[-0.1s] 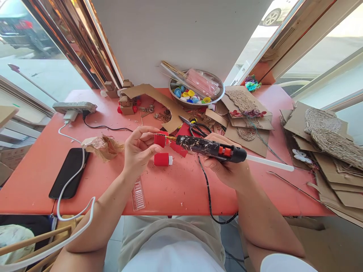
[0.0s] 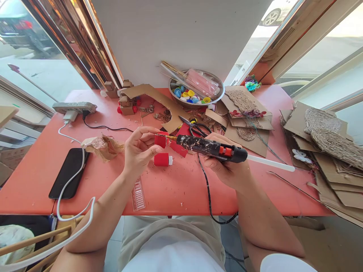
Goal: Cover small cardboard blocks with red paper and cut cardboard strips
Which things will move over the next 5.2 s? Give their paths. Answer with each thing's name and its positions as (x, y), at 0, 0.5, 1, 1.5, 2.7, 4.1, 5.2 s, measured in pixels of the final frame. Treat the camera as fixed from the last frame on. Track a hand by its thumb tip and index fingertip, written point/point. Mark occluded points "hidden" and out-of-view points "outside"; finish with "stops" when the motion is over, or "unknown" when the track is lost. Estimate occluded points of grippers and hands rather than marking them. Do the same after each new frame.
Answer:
small cardboard block covered in red paper: (161, 140) (164, 141) (164, 140) (161, 139) (154, 134) (176, 152) (178, 154)
black hot glue gun: (210, 148) (205, 149) (206, 150) (209, 150) (246, 126) (212, 155) hidden
left hand: (168, 151)/(157, 134) (174, 154)/(160, 136) (174, 153)/(158, 135) (169, 149)/(156, 133) (143, 132)/(150, 129) (184, 164)/(172, 145) (186, 168)/(172, 149)
right hand: (204, 162)/(204, 162) (198, 166)/(203, 161) (198, 166)/(202, 161) (202, 165)/(203, 161) (267, 138)/(225, 145) (182, 155)/(186, 147) unknown

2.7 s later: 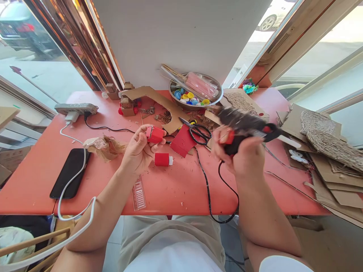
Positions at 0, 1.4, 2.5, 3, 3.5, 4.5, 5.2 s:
small cardboard block covered in red paper: (155, 134) (176, 152) stops
black hot glue gun: (244, 127) (211, 155) hidden hidden hidden (201, 158) (200, 153)
left hand: (145, 132)/(151, 130) (185, 163)/(173, 146) (186, 167)/(172, 149) (189, 169)/(171, 151) (189, 168)/(170, 153) (189, 166)/(171, 151) (184, 158)/(173, 145)
right hand: (263, 137)/(224, 145) (182, 155)/(186, 148) unknown

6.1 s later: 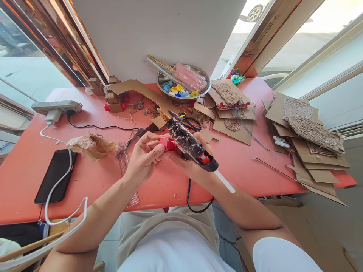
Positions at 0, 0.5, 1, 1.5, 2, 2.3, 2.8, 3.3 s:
small cardboard block covered in red paper: (167, 144) (167, 145) (167, 146) (165, 146) (165, 147) (166, 147) (166, 144) (151, 140)
black hot glue gun: (189, 142) (188, 144) (192, 149) (193, 154) (191, 155) (189, 150) (194, 141) (206, 136)
left hand: (166, 145)/(157, 142) (168, 145)/(158, 142) (170, 146)/(158, 144) (177, 156)/(160, 146) (173, 153)/(161, 143) (169, 147)/(160, 142) (162, 143)/(158, 141) (144, 138)/(150, 125)
right hand: (163, 149)/(168, 143) (161, 149)/(171, 143) (162, 151)/(172, 144) (164, 157)/(171, 147) (164, 156)/(168, 146) (164, 152)/(168, 141) (164, 154)/(172, 150) (167, 156)/(183, 160)

